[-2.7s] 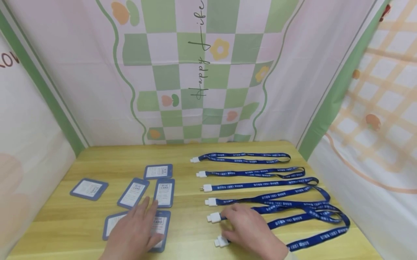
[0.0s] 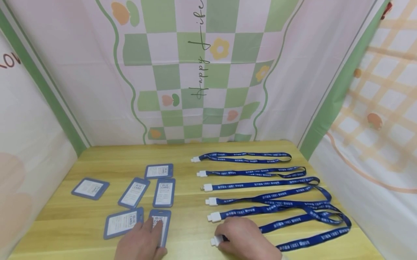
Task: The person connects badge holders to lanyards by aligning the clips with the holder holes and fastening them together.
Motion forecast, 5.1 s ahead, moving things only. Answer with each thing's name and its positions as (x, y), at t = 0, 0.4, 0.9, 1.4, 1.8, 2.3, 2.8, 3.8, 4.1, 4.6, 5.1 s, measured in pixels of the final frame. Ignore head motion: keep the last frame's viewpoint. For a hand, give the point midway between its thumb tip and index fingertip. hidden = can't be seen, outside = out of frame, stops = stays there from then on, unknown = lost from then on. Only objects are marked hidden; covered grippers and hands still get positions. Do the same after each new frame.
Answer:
blue badge holder: (157, 230) (157, 230) (157, 230) (159, 230) (159, 231) (162, 230) (163, 233) (166, 240) (167, 242) stops
left hand: (173, 237) (173, 237) (173, 236) (173, 238) (174, 240) (178, 245) (184, 250) (187, 249) (189, 250) stops

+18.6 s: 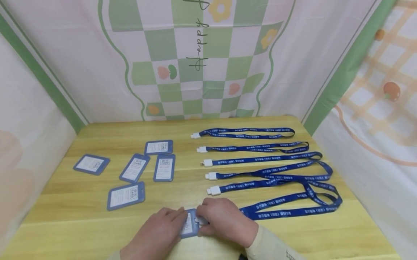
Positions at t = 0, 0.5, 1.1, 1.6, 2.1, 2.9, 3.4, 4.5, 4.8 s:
left hand: (198, 232) (197, 228) (199, 230) (199, 233) (195, 231) (200, 236) (185, 218) (148, 195) (148, 200)
right hand: (204, 227) (206, 225) (206, 223) (207, 224) (219, 226) (232, 222) (228, 209) (218, 193) (218, 194)

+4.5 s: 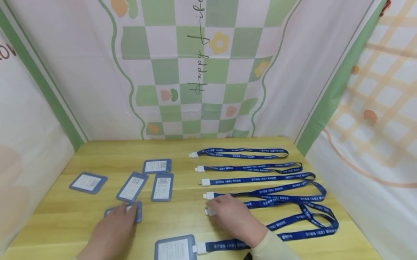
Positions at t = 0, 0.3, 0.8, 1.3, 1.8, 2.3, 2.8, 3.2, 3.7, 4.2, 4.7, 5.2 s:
blue badge holder: (123, 215) (123, 215) (126, 215) (128, 217) (129, 219) (134, 221) (140, 223) (143, 223) stops
blue lanyard with white clip: (274, 202) (274, 203) (275, 203) (275, 202) (275, 203) (275, 205) (274, 207) (273, 208) (271, 209) (267, 211) (264, 212) (262, 213)
left hand: (145, 213) (144, 219) (143, 219) (144, 219) (145, 219) (150, 223) (157, 226) stops
right hand: (216, 210) (216, 212) (216, 215) (217, 215) (218, 216) (218, 218) (218, 219) (217, 219) (215, 220) (212, 221) (208, 221) (206, 221)

